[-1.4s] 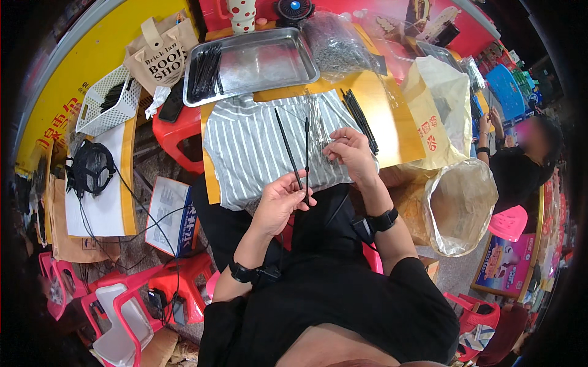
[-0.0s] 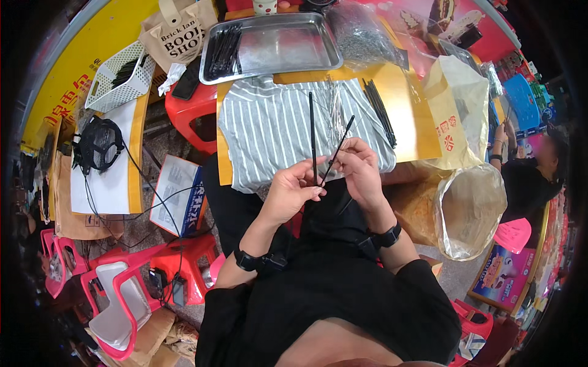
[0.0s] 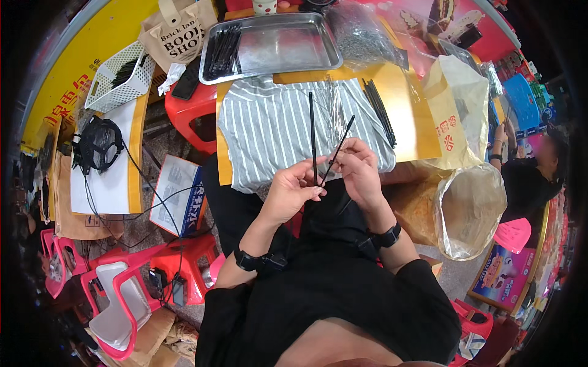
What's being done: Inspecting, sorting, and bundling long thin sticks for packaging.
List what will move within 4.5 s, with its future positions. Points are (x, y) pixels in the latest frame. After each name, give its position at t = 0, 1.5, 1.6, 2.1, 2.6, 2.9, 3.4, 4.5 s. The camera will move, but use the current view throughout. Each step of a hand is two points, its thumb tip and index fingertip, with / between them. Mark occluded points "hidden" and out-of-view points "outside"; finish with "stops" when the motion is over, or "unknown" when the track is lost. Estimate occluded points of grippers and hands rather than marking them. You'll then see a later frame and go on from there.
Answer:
black hinged stick: (314, 161) (319, 162) (320, 165) (298, 165) (309, 157) (308, 156) (313, 159) (313, 143)
left hand: (320, 190)/(324, 161) (316, 190)/(319, 170) (313, 193)/(316, 175) (315, 186)/(311, 180) (309, 177)/(316, 172) (309, 176)/(316, 173) (313, 180)/(320, 177) (307, 171)/(313, 161)
right hand: (337, 154)/(337, 150) (353, 137)/(349, 139) (359, 131)/(355, 136) (357, 138)/(352, 141) (348, 137)/(343, 132) (322, 161)/(332, 138) (326, 159)/(344, 131) (334, 150)/(333, 135)

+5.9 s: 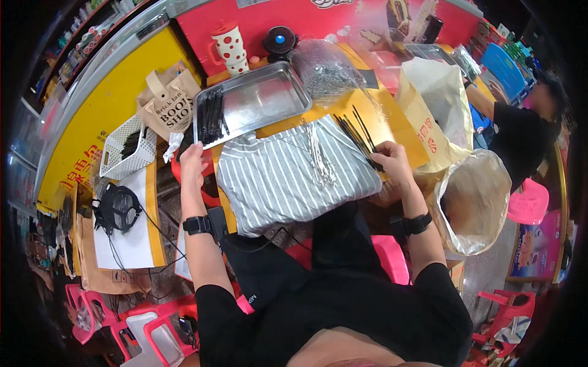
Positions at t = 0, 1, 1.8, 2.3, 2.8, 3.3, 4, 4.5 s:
black hinged stick: (366, 138) (285, 190) (288, 192) (292, 195) stops
thin silver wire: hidden hidden (343, 176) (321, 192) (319, 207) stops
left hand: (201, 143)/(200, 143) (297, 205)/(295, 203) (305, 216)/(301, 209) (308, 221)/(306, 197) (310, 227)/(307, 196) unknown
right hand: (371, 158)/(374, 154) (328, 161)/(330, 151) (343, 173)/(341, 171) (328, 190)/(326, 188) (323, 203)/(320, 201) stops

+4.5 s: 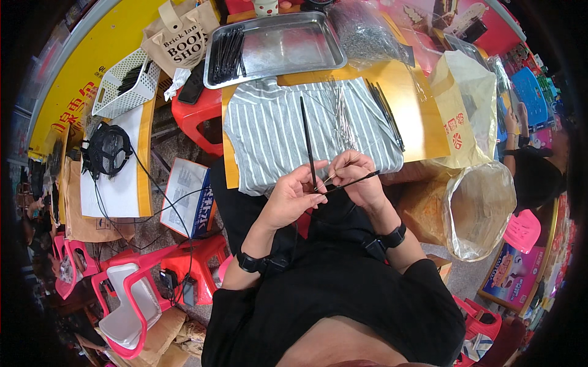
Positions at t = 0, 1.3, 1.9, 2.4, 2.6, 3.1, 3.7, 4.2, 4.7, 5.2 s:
black hinged stick: (311, 160) (298, 167) (313, 158) (312, 159) (313, 156) (309, 156) (216, 49) hidden hidden hidden
black hinged stick: hidden hidden hidden hidden hidden hidden hidden (389, 111) (410, 111) (378, 158)
thin silver wire: (332, 178) (337, 164) (337, 157) (338, 159) (341, 153) (336, 154) hidden hidden hidden hidden
left hand: (323, 198)/(325, 164) (312, 181)/(314, 178) (316, 178)/(323, 175) (315, 178)/(321, 175) (316, 178)/(322, 173) (314, 175)/(319, 170) (211, 60)/(210, 50) (264, 124)/(266, 111) (310, 167)/(315, 156) (365, 172)/(373, 177)
right hand: (340, 171)/(340, 169) (363, 146)/(359, 148) (347, 150)/(342, 135) (345, 151)/(343, 135) (338, 157)/(345, 133) (324, 167)/(329, 150) (357, 147)/(357, 138) (404, 130)/(403, 120) (413, 133)/(416, 125) (379, 168)/(383, 158)

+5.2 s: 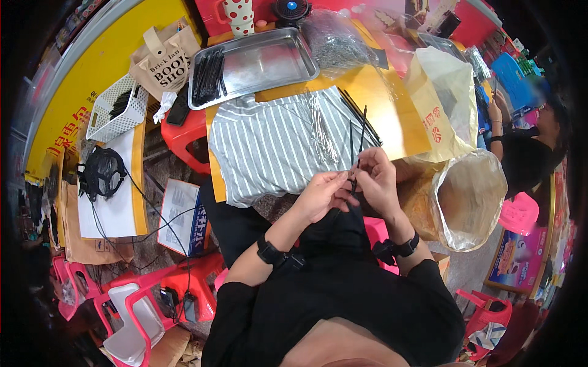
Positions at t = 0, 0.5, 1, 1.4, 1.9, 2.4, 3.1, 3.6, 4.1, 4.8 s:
black hinged stick: (356, 161) (320, 168) (284, 160) (288, 162) (294, 161) (286, 161) (270, 159) (266, 161) (276, 150) (293, 154)
thin silver wire: hidden hidden hidden hidden hidden hidden hidden (304, 120) (320, 142) (313, 160)
left hand: (345, 175)/(354, 180) (326, 185)/(328, 179) (296, 184)/(303, 168) (300, 185)/(306, 170) (305, 187)/(311, 172) (299, 188)/(304, 172) (285, 182)/(288, 166) (279, 182)/(282, 166) (287, 171)/(291, 156) (302, 180)/(306, 160)
right hand: (359, 170)/(361, 160) (338, 173)/(339, 163) (334, 134)/(335, 122) (330, 129)/(334, 116) (338, 126)/(341, 115) (312, 128)/(317, 125) (303, 119)/(304, 110) (302, 112)/(307, 107) (326, 150)/(322, 146) (316, 155)/(317, 149)

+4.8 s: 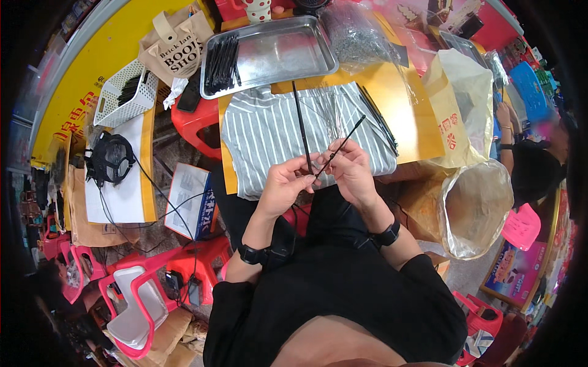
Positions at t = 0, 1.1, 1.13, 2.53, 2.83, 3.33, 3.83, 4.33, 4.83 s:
black hinged stick: (307, 151) (311, 153) (313, 154) (311, 153) (313, 153) (248, 81) (220, 58) hidden hidden
black hinged stick: hidden hidden hidden hidden hidden hidden hidden (379, 116) (382, 138)
left hand: (315, 178)/(320, 158) (312, 185)/(316, 166) (311, 184)/(315, 167) (309, 174)/(313, 168) (313, 174)/(316, 168) (246, 114)/(249, 95) (221, 77)/(217, 66) (283, 144)/(284, 131) (349, 171)/(354, 168)
right hand: (331, 154)/(331, 148) (350, 134)/(346, 140) (354, 131)/(350, 138) (321, 161)/(323, 147) (320, 163)/(324, 152) (329, 158)/(331, 141) (383, 133)/(385, 128) (394, 134)/(393, 130) (384, 151)/(387, 151)

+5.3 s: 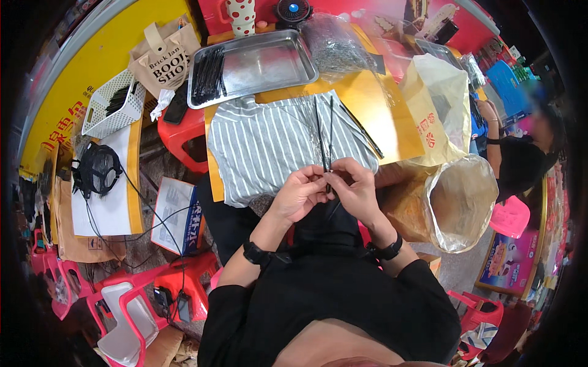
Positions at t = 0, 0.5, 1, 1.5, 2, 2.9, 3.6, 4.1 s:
black hinged stick: (325, 156) (285, 158) (281, 158) (287, 157) (291, 157) (293, 159) (293, 158) (299, 162)
thin silver wire: hidden hidden hidden (329, 103) (341, 119) (351, 134) (328, 145) (315, 166)
left hand: (322, 179)/(325, 173) (291, 187)/(292, 177) (289, 187)/(290, 179) (291, 188)/(292, 178) (294, 187)/(295, 178) (296, 187)/(298, 179) (297, 186)/(298, 178) (302, 191)/(302, 181)
right hand: (330, 174)/(333, 171) (328, 124)/(331, 120) (327, 110)/(331, 99) (325, 108)/(330, 97) (341, 122)/(345, 122) (336, 142)/(339, 137) (328, 146)/(330, 142) (318, 159)/(317, 155)

